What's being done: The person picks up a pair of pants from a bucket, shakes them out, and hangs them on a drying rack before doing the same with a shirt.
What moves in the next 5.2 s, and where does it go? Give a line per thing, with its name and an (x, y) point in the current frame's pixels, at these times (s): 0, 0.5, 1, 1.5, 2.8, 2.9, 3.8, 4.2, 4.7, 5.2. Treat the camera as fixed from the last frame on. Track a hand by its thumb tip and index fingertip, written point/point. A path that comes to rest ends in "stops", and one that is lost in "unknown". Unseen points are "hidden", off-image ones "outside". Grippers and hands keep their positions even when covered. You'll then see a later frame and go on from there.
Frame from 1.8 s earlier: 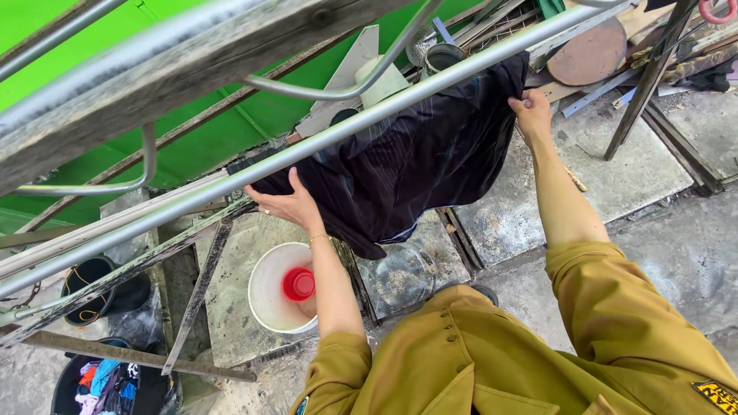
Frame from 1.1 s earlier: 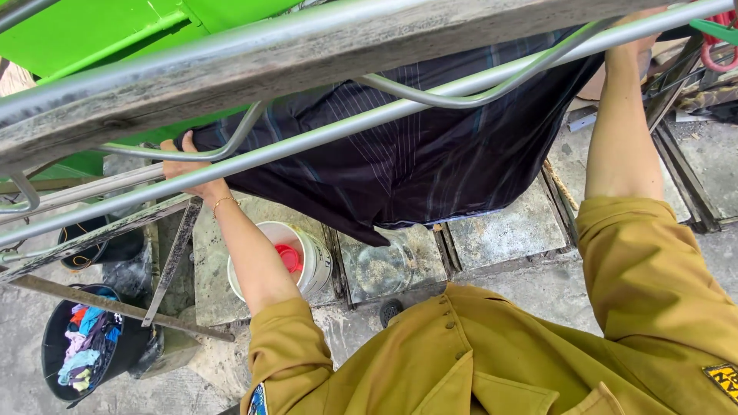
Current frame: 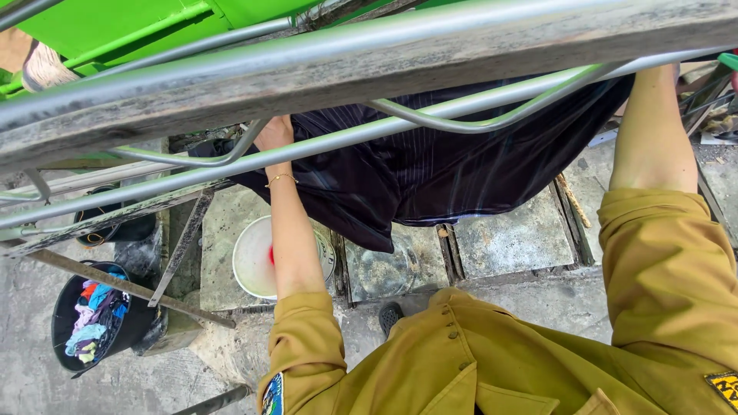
dark striped cloth garment: (421, 156) (402, 163) (380, 174) (381, 177) (389, 170) (391, 167) (393, 173) (393, 172) (405, 167) (392, 168)
left hand: (287, 106)/(275, 109) (232, 176)/(204, 181) (165, 190)/(161, 184) (164, 179)/(165, 187) (253, 218)/(256, 220) (267, 235)/(268, 228) (286, 205)/(289, 207) (259, 230)/(266, 236) (394, 246)/(385, 237) (349, 250)/(350, 253)
right hand: (657, 13)/(667, 9) (513, 40)/(514, 35) (364, 109)/(377, 119) (371, 100)/(389, 108) (389, 195)/(402, 198) (368, 214)/(388, 211) (375, 243)/(384, 255) (443, 223)/(439, 239) (397, 217)/(404, 212) (408, 251)/(410, 220)

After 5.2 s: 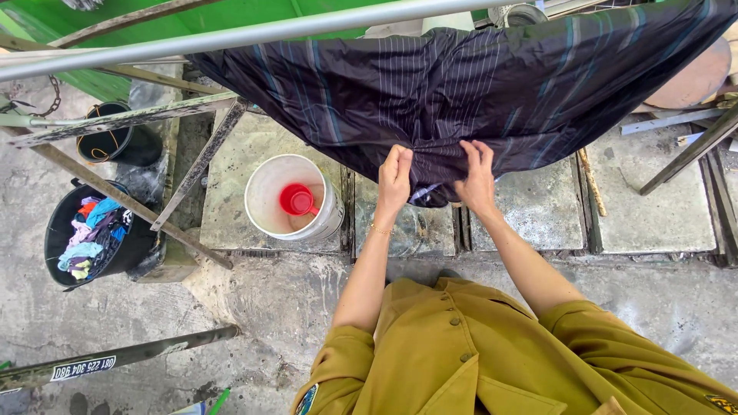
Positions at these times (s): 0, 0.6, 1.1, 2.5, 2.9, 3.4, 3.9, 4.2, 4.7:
dark striped cloth garment: (444, 98) (441, 114) (448, 140) (360, 188) (360, 188) (360, 188) hidden hidden hidden
left hand: (410, 151)/(408, 157) (330, 195)/(309, 193) (311, 231)/(303, 219) (273, 334)/(272, 330) (202, 389)/(202, 385) outside outside outside outside
right hand: (456, 176)/(465, 142) (465, 218)/(480, 210) (549, 273)/(553, 268) (354, 263)/(352, 259) (259, 298)/(259, 296) (137, 387)/(140, 387) outside outside outside

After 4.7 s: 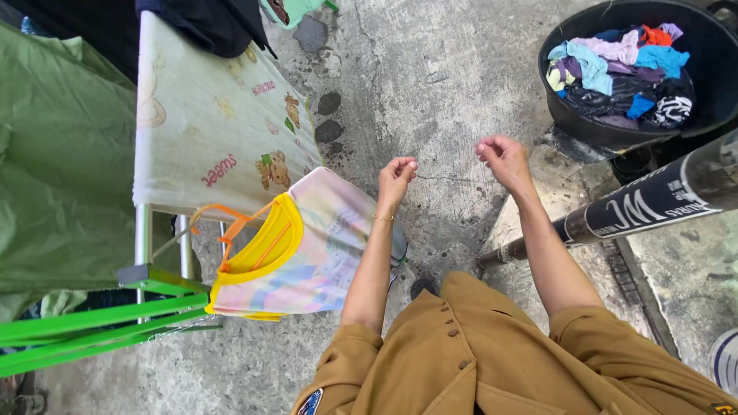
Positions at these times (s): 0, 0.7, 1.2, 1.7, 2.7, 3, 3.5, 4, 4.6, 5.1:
black T-shirt with white and blue print: (672, 108) (672, 108) (672, 108) (672, 108) (677, 81) (698, 68) (716, 13) (667, 15) outside outside
left hand: (415, 163)/(416, 160) (485, 65)/(488, 65) (559, 20)/(561, 22) outside/(603, 1) (618, 58)/(647, 31) (643, 49)/(649, 37) outside outside outside outside
right hand: (481, 147)/(478, 147) (553, 85)/(549, 88) (627, 76)/(623, 78) (670, 68)/(680, 74) (675, 79)/(709, 66) (710, 45)/outside outside outside/(712, 5) outside outside

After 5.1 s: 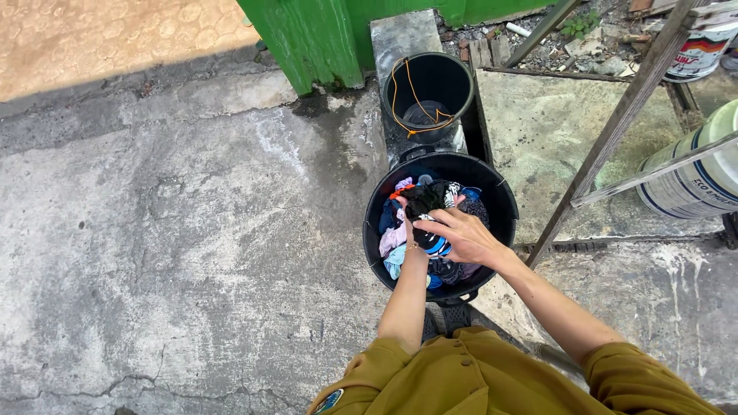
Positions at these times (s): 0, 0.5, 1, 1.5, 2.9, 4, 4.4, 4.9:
black T-shirt with white and blue print: (431, 219) (451, 195) (442, 195) (445, 207) (442, 209) (455, 229) (455, 231) (452, 235)
left hand: (398, 194)/(436, 182) (429, 191)/(436, 187) (447, 204)/(448, 198) (446, 196)/(446, 199) (429, 179)/(451, 188) (469, 207)/(467, 207) (472, 200)/(463, 198) (467, 207)/(456, 202)
right hand: (434, 253)/(417, 225) (474, 183)/(477, 172) (446, 184)/(438, 199) (451, 199)/(446, 206) (450, 249)/(435, 226) (433, 174)/(442, 173) (433, 173)/(435, 167) (429, 189)/(433, 177)

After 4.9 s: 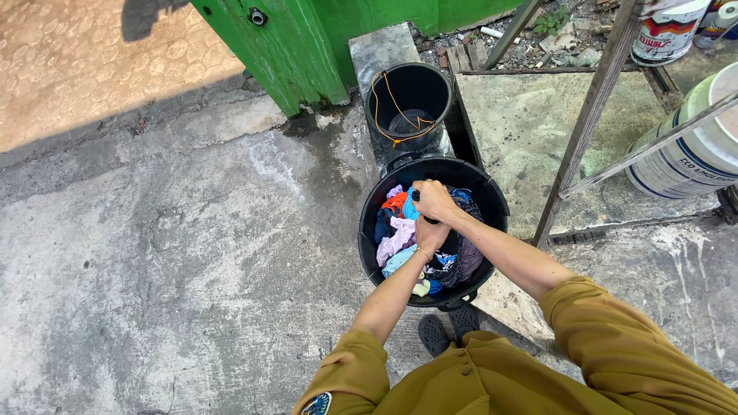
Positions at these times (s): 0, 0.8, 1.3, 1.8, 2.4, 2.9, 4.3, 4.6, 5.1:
black T-shirt with white and blue print: (442, 244) (437, 190) (441, 186) (456, 163) (424, 163) (415, 157) (404, 199) (411, 195) (415, 231)
left hand: (452, 215)/(442, 211) (427, 209)/(428, 183) (424, 152)/(418, 128) (423, 144)/(431, 116) (378, 132)/(368, 125) (327, 125)/(322, 131) (347, 153)/(352, 146) (395, 178)/(393, 172) (409, 189)/(415, 190)
right hand: (414, 201)/(416, 189) (445, 166)/(437, 153) (458, 118)/(454, 109) (478, 95)/(489, 69) (490, 109)/(490, 114) (508, 94)/(515, 86) (462, 143)/(444, 152) (411, 178)/(410, 169) (412, 193)/(412, 190)

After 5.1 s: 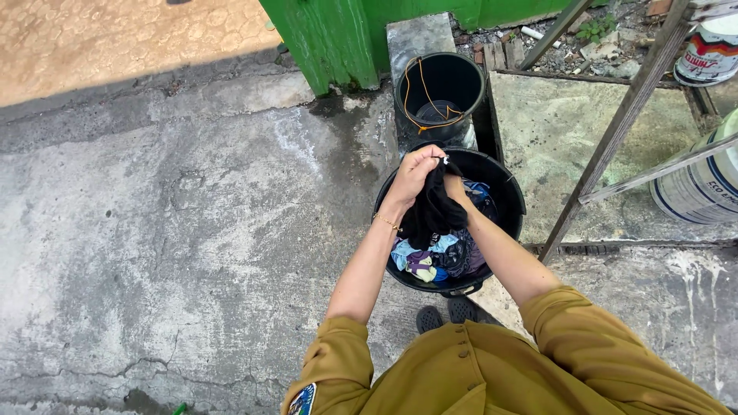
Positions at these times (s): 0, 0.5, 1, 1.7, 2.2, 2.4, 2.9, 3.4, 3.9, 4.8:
black T-shirt with white and blue print: (432, 207) (418, 204) (431, 195) (444, 198) (439, 197) (441, 202) (432, 208) (433, 201) (433, 206) (430, 210)
left hand: (435, 160)/(442, 162) (397, 157)/(402, 160) (356, 167)/(360, 171) (395, 149)/(398, 149) (432, 146)/(422, 159) (439, 156)/(430, 165) (423, 169)/(421, 170) (411, 177)/(415, 169) (411, 174)/(411, 165) (408, 177)/(413, 174)
right hand: (433, 173)/(433, 171) (432, 206)/(430, 192) (507, 133)/(504, 128) (521, 116)/(515, 112) (446, 150)/(445, 156) (440, 173)/(435, 170) (442, 175)/(445, 171) (441, 170)/(436, 164) (436, 190)/(435, 181) (437, 189)/(436, 182)

